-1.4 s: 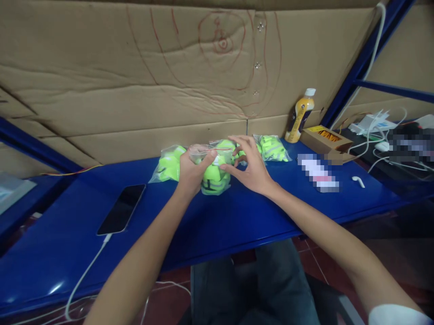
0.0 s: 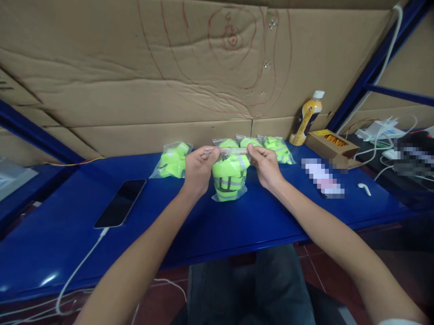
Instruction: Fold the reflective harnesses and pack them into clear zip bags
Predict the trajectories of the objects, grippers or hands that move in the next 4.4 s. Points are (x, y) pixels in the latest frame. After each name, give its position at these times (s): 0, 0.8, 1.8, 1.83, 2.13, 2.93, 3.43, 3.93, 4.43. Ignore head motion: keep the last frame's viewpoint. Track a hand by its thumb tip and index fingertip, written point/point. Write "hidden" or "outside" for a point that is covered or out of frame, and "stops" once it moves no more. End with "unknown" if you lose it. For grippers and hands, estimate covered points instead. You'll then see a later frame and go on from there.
clear zip bag with neon reflective harness: (229, 176) (232, 175) (234, 180) (234, 180) (234, 181) (235, 182) (236, 181) (196, 153) (199, 156)
left hand: (224, 150)/(223, 152) (223, 150)/(224, 153) (229, 154)/(227, 155) (230, 155)/(227, 155) (230, 155)/(227, 155) (230, 156)/(229, 157) (235, 159)/(232, 155) (200, 147)/(193, 143) (214, 157)/(205, 141)
right hand: (247, 145)/(247, 160) (245, 149)/(243, 154) (239, 155)/(237, 155) (238, 155)/(237, 155) (238, 155)/(238, 155) (236, 157)/(238, 156) (238, 154)/(240, 156) (240, 154)/(239, 157) (236, 163)/(233, 166)

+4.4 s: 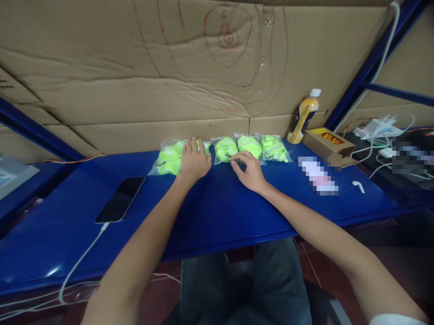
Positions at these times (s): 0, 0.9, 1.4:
left hand: (211, 154)/(202, 139) (211, 151)/(204, 143) (221, 159)/(217, 144)
right hand: (233, 161)/(230, 163) (230, 152)/(226, 139) (239, 146)/(235, 138)

